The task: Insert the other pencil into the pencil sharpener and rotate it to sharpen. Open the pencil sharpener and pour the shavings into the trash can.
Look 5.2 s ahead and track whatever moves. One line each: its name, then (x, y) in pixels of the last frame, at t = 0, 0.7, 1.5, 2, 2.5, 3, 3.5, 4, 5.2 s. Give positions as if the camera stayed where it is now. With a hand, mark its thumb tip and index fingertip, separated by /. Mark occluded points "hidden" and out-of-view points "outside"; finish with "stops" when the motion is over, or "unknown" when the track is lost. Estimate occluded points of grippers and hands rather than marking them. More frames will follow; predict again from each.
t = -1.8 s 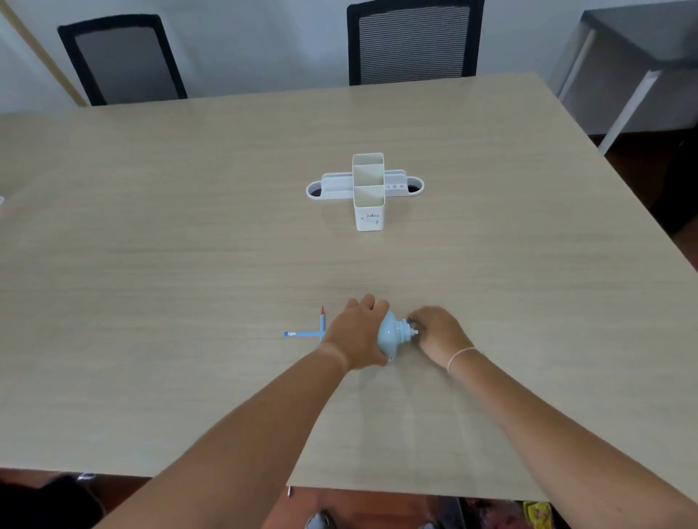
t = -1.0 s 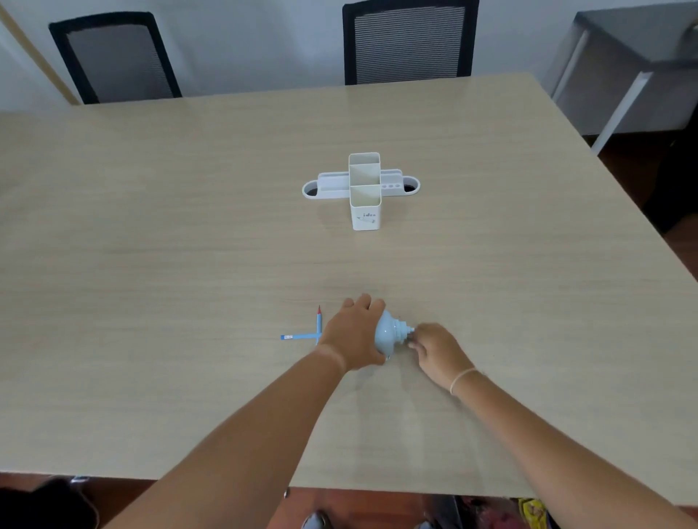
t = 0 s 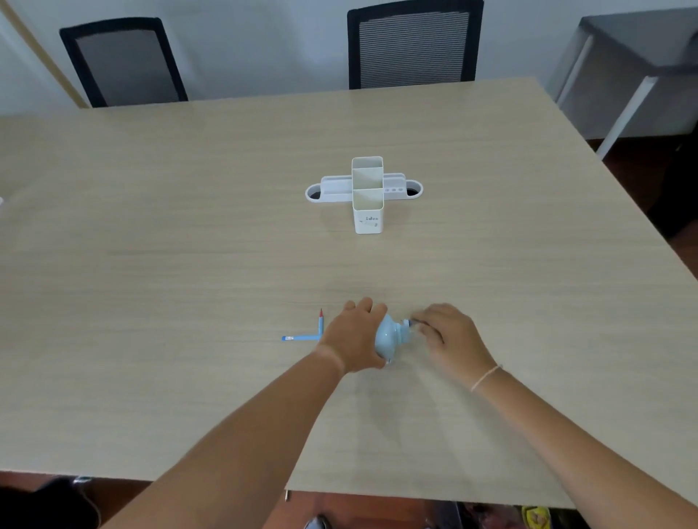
blue pencil with red tip: (311, 337) (311, 337) (311, 337) (311, 337) (319, 343) (324, 342) (307, 339) (275, 341) (302, 353)
light blue crank pencil sharpener: (384, 338) (384, 337) (382, 339) (373, 343) (360, 351) stops
left hand: (386, 358)/(382, 315) (385, 359)/(381, 316) (387, 361)/(388, 306) (362, 360)/(364, 297) (322, 333)/(332, 326) (320, 329)/(329, 329) (295, 327)/(303, 328) (274, 343)/(277, 347) (299, 353)/(298, 346)
right hand: (421, 321)/(412, 328) (425, 361)/(423, 372) (421, 311)/(410, 313) (421, 313)/(410, 300) (358, 347)/(356, 306) (361, 349)/(362, 321) (364, 347)/(360, 321) (365, 344)/(361, 322) (366, 345)/(363, 328)

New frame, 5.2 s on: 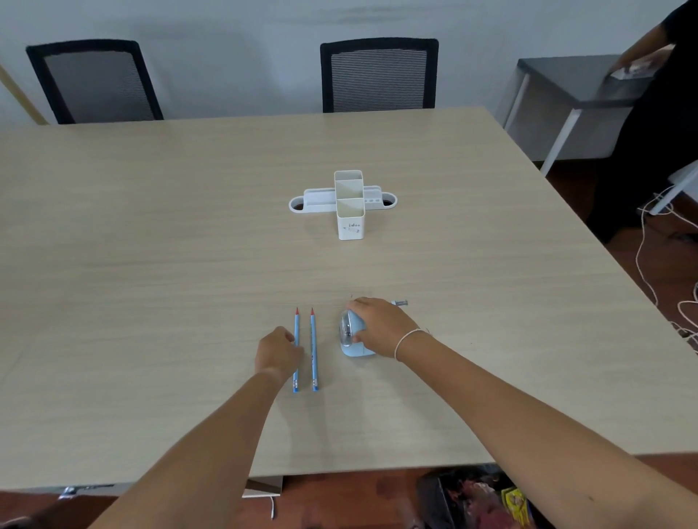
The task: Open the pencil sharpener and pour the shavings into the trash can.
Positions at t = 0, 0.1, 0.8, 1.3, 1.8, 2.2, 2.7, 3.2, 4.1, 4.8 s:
blue pencil with red tip: (297, 349) (296, 349) (298, 334) stops
pencil sharpener shavings drawer: hidden hidden hidden (383, 343) (382, 342) (400, 335) (462, 351) (598, 421) outside outside
left hand: (294, 349)/(293, 342) (297, 342)/(294, 334) (370, 333)/(365, 299) (369, 340)/(368, 301) (367, 340)/(369, 303) (368, 341)/(369, 303) (419, 314)/(408, 285) (535, 369)/(529, 341) (588, 463)/(593, 440) (587, 450)/(602, 434)
right hand: (360, 332)/(355, 319) (360, 332)/(356, 320) (426, 317)/(419, 299) (381, 354)/(389, 340) (375, 355)/(381, 331) (413, 352)/(408, 332) (474, 373)/(474, 352) (603, 447)/(620, 420) outside (538, 510)/outside

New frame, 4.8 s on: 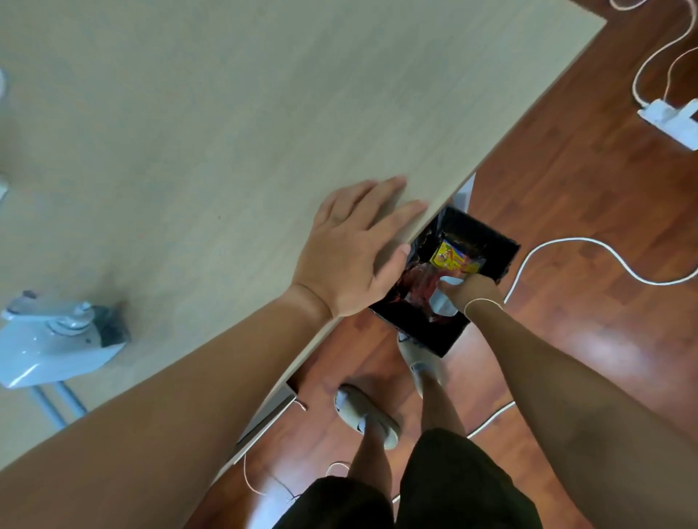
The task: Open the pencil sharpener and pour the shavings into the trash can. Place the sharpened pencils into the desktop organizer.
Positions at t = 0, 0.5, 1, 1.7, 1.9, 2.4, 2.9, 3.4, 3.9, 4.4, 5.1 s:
light blue crank pencil sharpener: (52, 346) (52, 346) (52, 346) (52, 346) (52, 346) (52, 346) (50, 348) (71, 336) (75, 335) (72, 336) (64, 341)
pencil sharpener shavings drawer: (445, 298) (441, 299) (443, 298) (509, 264) (556, 217) (291, 203) (128, 279) (117, 313) (118, 307) (108, 329) (99, 331)
left hand: (401, 238)/(414, 197) (402, 238)/(412, 197) (401, 242)/(412, 200) (377, 238)/(392, 197) (326, 212)/(341, 169) (30, 244)/(42, 191) (6, 380)/outside (31, 375)/outside (41, 369)/(5, 319) (39, 372)/(0, 319) (46, 383)/outside
right hand: (440, 279)/(460, 293) (438, 278)/(457, 295) (434, 295)/(461, 292) (506, 298)/(534, 261) (553, 261)/(594, 209) (320, 239)/(313, 173) (161, 296)/(131, 247) (149, 320)/(116, 283) (146, 315)/(112, 281) (116, 342)/(110, 327) (115, 329)/(121, 344)

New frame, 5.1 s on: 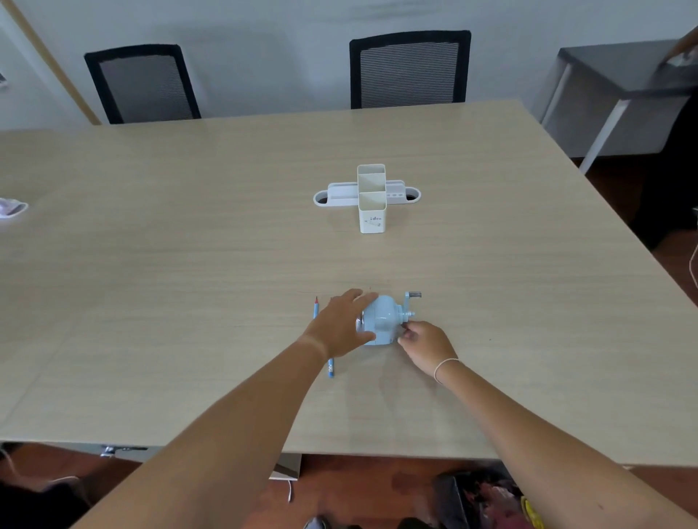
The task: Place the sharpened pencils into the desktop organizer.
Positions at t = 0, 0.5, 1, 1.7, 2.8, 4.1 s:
blue pencil with red tip: (316, 312) (316, 312) (294, 335) (259, 321) (338, 159) (371, 168)
blue pencil with red tip: (330, 364) (330, 364) (304, 334) (280, 322) (397, 165) (393, 151)
left hand: (372, 332)/(375, 290) (310, 325)/(307, 314) (311, 343)/(303, 346) (284, 340)/(279, 339) (344, 195)/(344, 193) (357, 196)/(354, 198)
right hand: (404, 337)/(403, 347) (370, 366)/(373, 381) (335, 361)/(335, 372) (319, 346)/(321, 349) (398, 206)/(395, 209) (384, 184)/(384, 194)

